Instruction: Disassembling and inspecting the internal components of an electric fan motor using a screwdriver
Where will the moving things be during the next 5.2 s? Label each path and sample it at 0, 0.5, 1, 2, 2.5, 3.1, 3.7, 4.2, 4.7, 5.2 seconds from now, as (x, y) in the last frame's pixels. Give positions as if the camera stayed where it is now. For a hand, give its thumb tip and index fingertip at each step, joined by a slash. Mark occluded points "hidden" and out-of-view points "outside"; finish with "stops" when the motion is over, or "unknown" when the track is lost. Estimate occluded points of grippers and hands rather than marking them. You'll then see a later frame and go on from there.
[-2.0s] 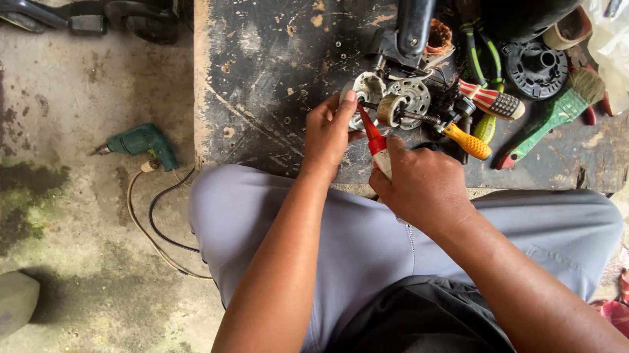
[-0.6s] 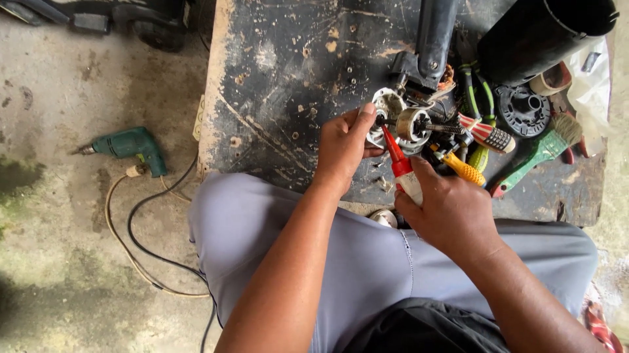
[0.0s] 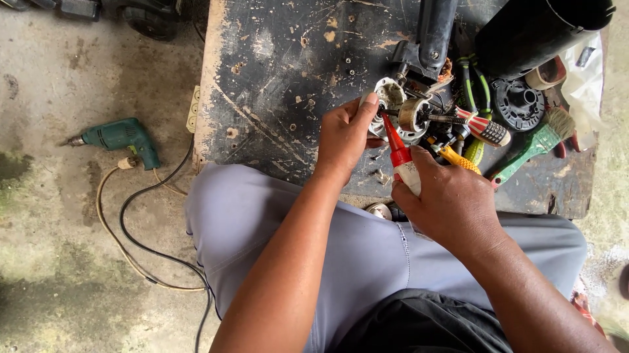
oil bottle with red nozzle: (408, 174) (402, 172) (402, 174) (621, 187) (591, 171) stops
silver motor end housing: (386, 104) (386, 107) (387, 105) (386, 101) (384, 105) (388, 97) (384, 93) stops
motor rotor with shaft: (412, 115) (414, 118) (416, 119) (409, 113) (407, 119) (410, 110) (404, 102) (408, 104) (400, 101) (398, 100)
left hand: (373, 96)/(372, 103) (380, 101)/(374, 104) (384, 101)/(373, 101) (375, 90)/(376, 96) (376, 98)/(375, 97) (378, 93)/(375, 95) (377, 86)/(374, 84) (380, 93)/(384, 85) (382, 87)/(374, 86) (382, 90)/(375, 84)
right hand: (405, 185)/(416, 152) (399, 181)/(414, 155) (395, 183)/(412, 159) (621, 192)/outside (574, 220)/(620, 210) (401, 133)/(416, 93) (396, 113)/(408, 90) (405, 125)/(416, 89) (391, 116)/(407, 84) (390, 117)/(405, 83)

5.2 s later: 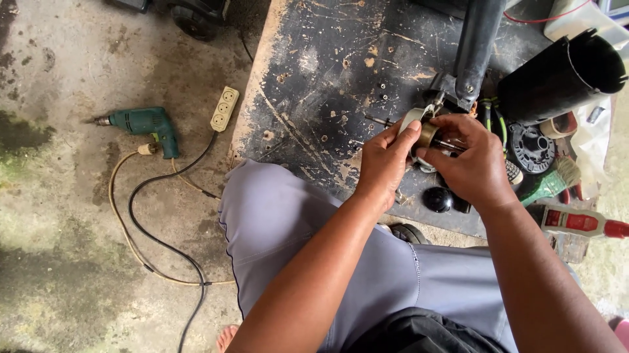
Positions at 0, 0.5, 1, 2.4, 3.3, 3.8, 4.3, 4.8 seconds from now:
silver motor end housing: (415, 127) (415, 124) (415, 124) (418, 125) (438, 105) stops
motor rotor with shaft: (427, 137) (427, 134) (427, 134) (431, 129) (462, 116) (456, 120) (445, 122) (442, 120)
left hand: (416, 126)/(405, 120) (417, 124)/(405, 119) (414, 126)/(415, 122) (414, 126)/(416, 122) (439, 101)/(440, 96) (445, 103)/(435, 93) (441, 105)/(430, 87) (436, 98)/(430, 85)
right hand: (417, 151)/(434, 122) (428, 139)/(445, 124) (446, 148)/(452, 140) (465, 132)/(463, 138) (502, 128)/(495, 133) (502, 124)/(487, 159) (475, 136)/(467, 143) (476, 129)/(460, 154)

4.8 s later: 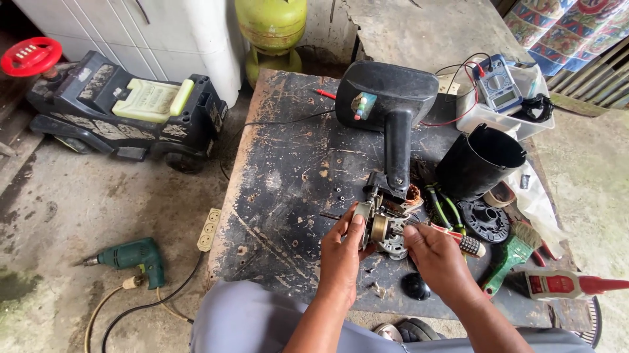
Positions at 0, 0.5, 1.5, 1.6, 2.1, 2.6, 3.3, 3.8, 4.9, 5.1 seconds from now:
oil bottle with red nozzle: (565, 284) (565, 284) (565, 284) (565, 284) (565, 284) (565, 284) (565, 284) (565, 284) (415, 208) (406, 201)
right hand: (406, 230)/(403, 252) (406, 228)/(405, 261) (403, 237)/(400, 243) (404, 234)/(402, 253) (406, 230)/(400, 250) (417, 234)/(413, 254) (495, 320)/(502, 311) (554, 303)/(599, 299) (443, 204)/(413, 199) (435, 194)/(407, 193)

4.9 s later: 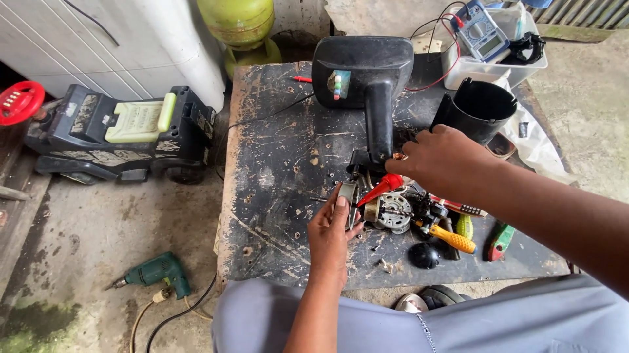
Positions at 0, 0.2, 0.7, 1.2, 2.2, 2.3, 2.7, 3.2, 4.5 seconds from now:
oil bottle with red nozzle: (406, 175) (396, 168) (389, 162) (387, 163) (396, 158) (394, 160) (391, 160) (485, 184) (599, 238)
right hand: (426, 165)/(397, 165) (417, 157)/(389, 160) (414, 152)/(386, 156) (413, 151)/(388, 153) (406, 152)/(402, 149) (405, 154)/(402, 152) (401, 161)/(399, 154) (486, 204)/(475, 177) (453, 257)/(458, 232)

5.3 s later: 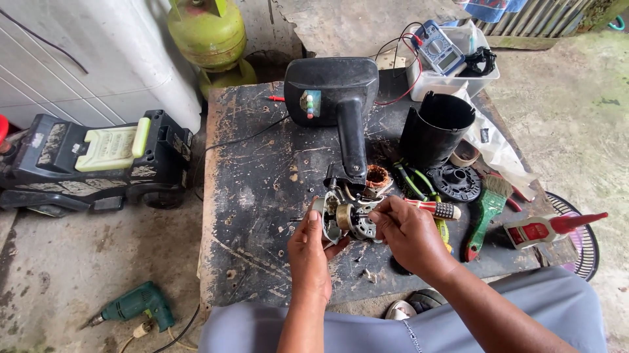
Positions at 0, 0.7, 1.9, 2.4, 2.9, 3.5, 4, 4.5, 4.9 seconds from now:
motor rotor with shaft: (344, 217) (343, 218) (342, 218) (340, 218) (337, 218) (327, 216) (322, 214) (325, 214) (327, 214)
stator with copper windings: (375, 177) (375, 177) (375, 177) (375, 177) (375, 177) (375, 177) (378, 181) (376, 182) (369, 204)
left hand: (314, 214)/(324, 203) (319, 215)/(328, 205) (323, 215)/(329, 204) (321, 214)/(331, 202) (317, 213)/(331, 206) (301, 214)/(319, 205) (292, 213)/(316, 207) (296, 212)/(316, 206) (300, 211)/(320, 208)
right hand: (375, 218)/(376, 223) (372, 221)/(373, 223) (369, 217)/(372, 228) (365, 211)/(373, 233) (360, 221)/(363, 226) (357, 224)/(356, 212) (379, 202)/(394, 168) (383, 207)/(391, 166) (386, 232)/(378, 179)

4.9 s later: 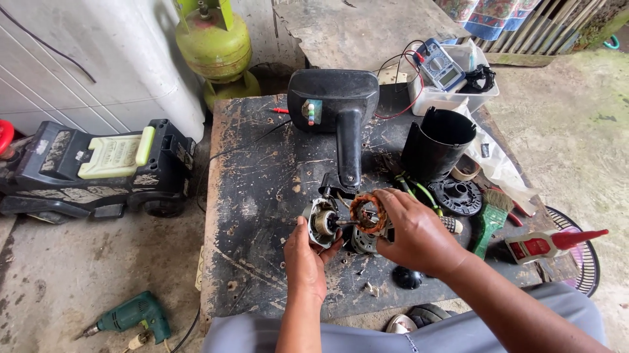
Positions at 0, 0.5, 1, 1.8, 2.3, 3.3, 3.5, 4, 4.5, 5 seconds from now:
silver motor end housing: (320, 224) (323, 222) (326, 222) (317, 227) (322, 227) (321, 226) (316, 234) stops
stator with copper windings: (368, 213) (350, 223) (346, 221) (333, 223) (344, 226) (339, 224) (330, 224) (336, 228) (330, 227) (330, 227)
left hand: (300, 219)/(320, 216) (302, 219)/(322, 214) (305, 218)/(327, 216) (299, 228)/(325, 216) (306, 229)/(328, 219) (308, 232)/(325, 224) stops
right hand: (384, 241)/(376, 189) (365, 252)/(354, 205) (360, 242)/(347, 206) (336, 256)/(355, 198) (337, 251)/(351, 192) (337, 252)/(333, 187) (334, 262)/(344, 194) (337, 254)/(343, 207) (338, 265)/(343, 204) (365, 259)/(361, 250)

